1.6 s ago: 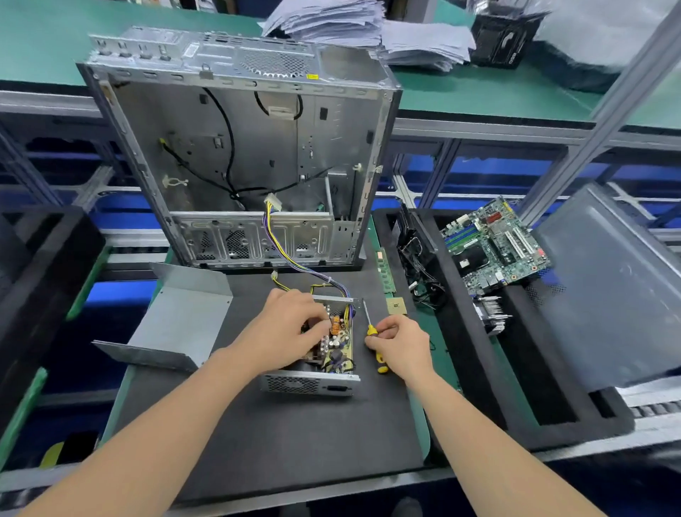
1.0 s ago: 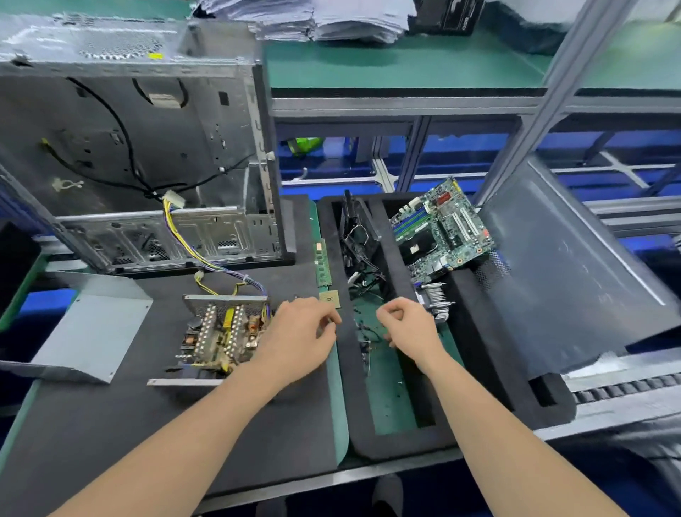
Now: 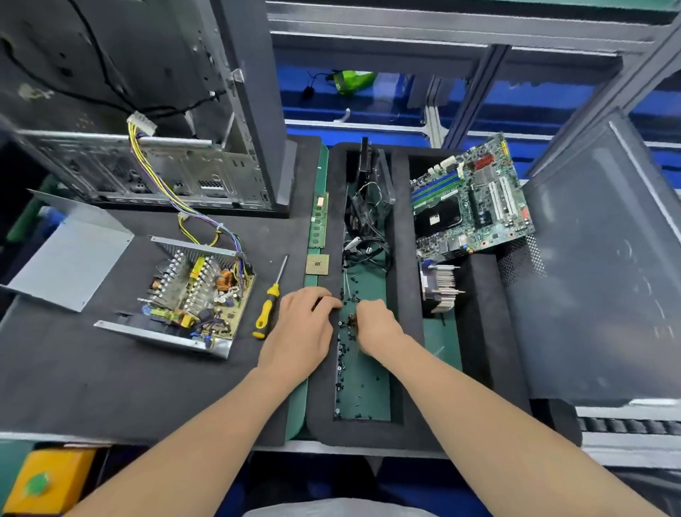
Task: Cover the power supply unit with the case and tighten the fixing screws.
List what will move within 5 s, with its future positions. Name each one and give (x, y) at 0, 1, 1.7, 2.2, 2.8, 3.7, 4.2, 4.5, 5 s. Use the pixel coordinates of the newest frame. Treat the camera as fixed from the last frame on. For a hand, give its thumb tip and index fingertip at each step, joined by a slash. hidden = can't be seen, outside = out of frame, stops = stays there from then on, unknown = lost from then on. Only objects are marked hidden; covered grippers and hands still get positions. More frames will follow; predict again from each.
yellow and black screwdriver: (271, 300) (271, 300) (271, 300) (271, 300) (195, 262) (203, 268) (206, 270) (207, 271) (235, 270)
small black screw: hidden hidden (317, 280) (245, 278) (221, 266) (186, 248) (186, 249) (187, 249) (228, 237)
left hand: (322, 321)/(336, 305) (320, 318)/(334, 305) (309, 288)/(320, 276) (237, 282)/(239, 281) (182, 245)/(189, 243) (185, 251)/(187, 247) (184, 251)/(187, 248) (184, 250)/(186, 247) (180, 215)/(185, 210)
right hand: (373, 332)/(368, 330) (367, 323)/(364, 323) (317, 280)/(314, 283) (252, 283)/(256, 289) (233, 268)/(218, 254) (245, 277)/(230, 256) (244, 279)/(232, 256) (244, 277)/(234, 261) (267, 278)/(255, 267)

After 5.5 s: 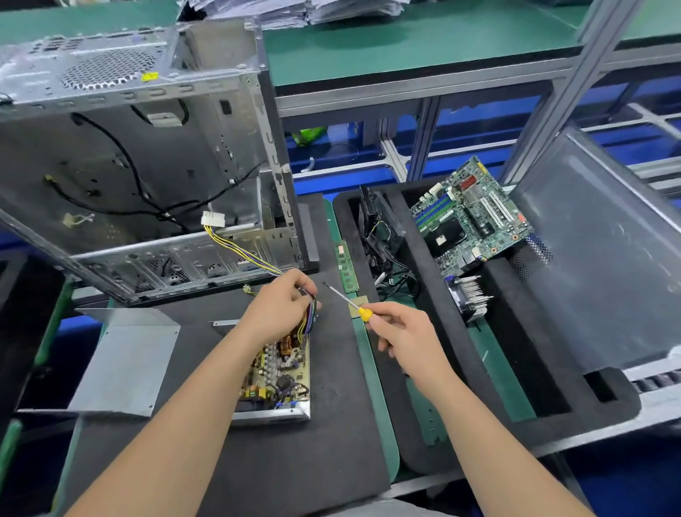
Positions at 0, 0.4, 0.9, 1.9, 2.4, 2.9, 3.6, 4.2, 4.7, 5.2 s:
yellow and black screwdriver: (365, 313) (377, 310) (374, 314) (356, 308) (350, 310) (324, 302) (310, 302) stops
open power supply unit with cables: (266, 370) (264, 371) (264, 371) (251, 373) (255, 373) (261, 373) stops
small black screw: (326, 284) (341, 277) (337, 280) (314, 283) (303, 331) (293, 329) hidden hidden hidden hidden
left hand: (301, 296)/(311, 294) (306, 308)/(314, 296) (304, 314)/(305, 287) (237, 305)/(238, 307) (280, 327)/(289, 316) (283, 326)/(286, 321) (281, 321)/(301, 314) (280, 322)/(292, 329) stops
right hand: (372, 316)/(360, 305) (384, 317)/(374, 305) (382, 320)/(372, 310) (364, 314)/(361, 306) (350, 306)/(363, 290) (321, 302)/(324, 287) (304, 309)/(301, 295) (299, 314)/(293, 299) stops

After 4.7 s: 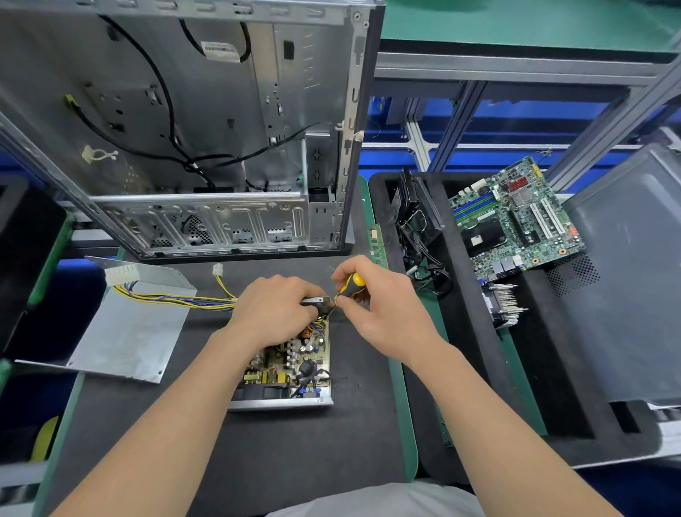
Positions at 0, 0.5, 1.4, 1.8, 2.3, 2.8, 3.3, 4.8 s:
yellow and black screwdriver: (348, 289) (350, 289) (324, 280) (344, 283) (365, 296) (365, 302) (363, 301) (329, 290)
left hand: (312, 304)/(323, 314) (312, 307)/(321, 310) (332, 309)/(321, 310) (323, 309)/(336, 290) (311, 311)/(319, 312) (311, 310)/(309, 313) (313, 309)/(313, 313) (334, 307)/(299, 308)
right hand: (339, 301)/(337, 282) (341, 299)/(338, 281) (313, 289)/(328, 277) (324, 277)/(354, 270) (364, 284)/(373, 290) (366, 290)/(374, 295) (361, 290)/(371, 294) (328, 296)/(317, 292)

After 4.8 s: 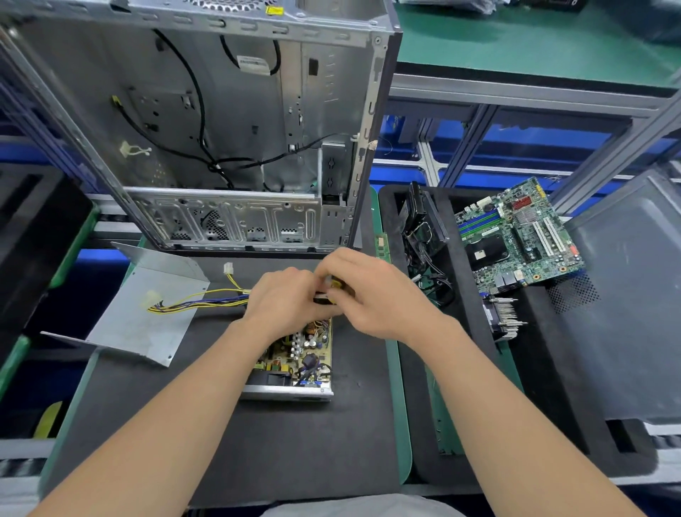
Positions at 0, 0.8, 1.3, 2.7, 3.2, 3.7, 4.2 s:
left hand: (339, 304)/(306, 303) (338, 302)/(308, 304) (340, 306)/(333, 294) stops
right hand: (334, 292)/(324, 287) (330, 295)/(327, 290) (331, 276)/(347, 275) (352, 294)/(338, 292) (326, 276)/(355, 284) (335, 279)/(354, 278) (355, 296)/(340, 292)

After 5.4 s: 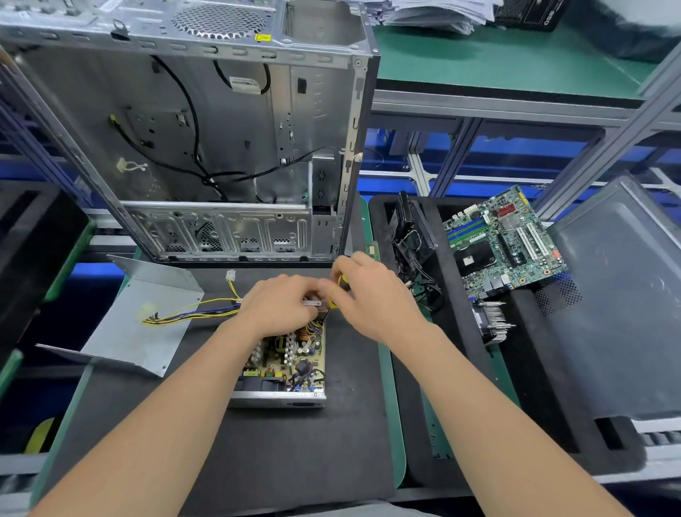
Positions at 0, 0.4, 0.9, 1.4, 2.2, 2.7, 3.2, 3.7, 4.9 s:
yellow and black screwdriver: (336, 295) (338, 298) (334, 302) (336, 298) (329, 291) (338, 293) (387, 319) (362, 375) (356, 323)
left hand: (311, 309)/(330, 301) (311, 310)/(332, 306) (321, 312)/(329, 305) (309, 312)/(329, 301) (324, 316)/(329, 308) (326, 316)/(328, 299) (353, 311)/(362, 311) (369, 341)/(373, 344) (380, 352)/(394, 348)
right hand: (320, 283)/(339, 286) (332, 286)/(345, 286) (347, 299)/(334, 297) (331, 281)/(354, 289) (321, 292)/(322, 289) (329, 290)/(328, 291) (399, 325)/(406, 327) (356, 375)/(376, 369) (431, 341)/(421, 342)

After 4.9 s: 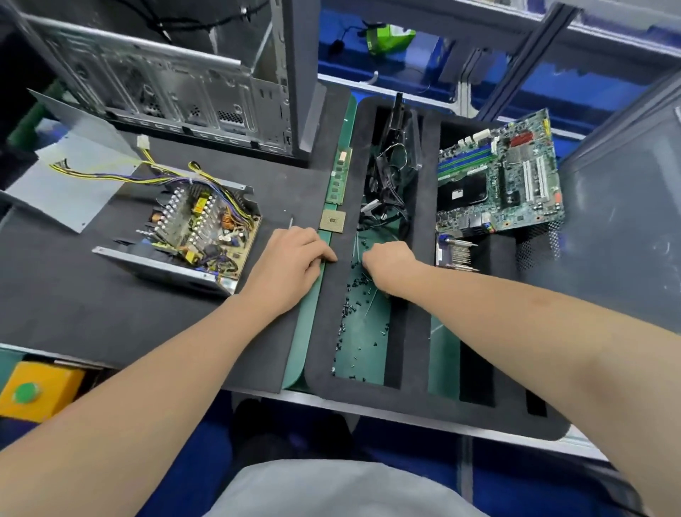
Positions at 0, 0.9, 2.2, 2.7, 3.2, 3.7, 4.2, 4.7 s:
yellow and black screwdriver: (292, 224) (292, 224) (275, 206) (280, 214) (278, 213) (277, 215) (277, 209) (300, 192)
small black screw: hidden (367, 210) (215, 166) (214, 180) (210, 176) (210, 177) (210, 177) (223, 188)
left hand: (313, 261)/(329, 259) (327, 214)/(338, 197) (207, 171)/(218, 176) (204, 168)/(220, 172) (198, 170)/(208, 168) (205, 182)/(207, 174) (198, 178)/(210, 175) (211, 184)/(223, 188)
right hand: (385, 269)/(377, 269) (364, 208)/(362, 213) (270, 209)/(258, 195) (276, 217)/(259, 199) (276, 219)/(258, 198) (273, 220)/(255, 201) (274, 220)/(265, 192) (313, 183)/(318, 178)

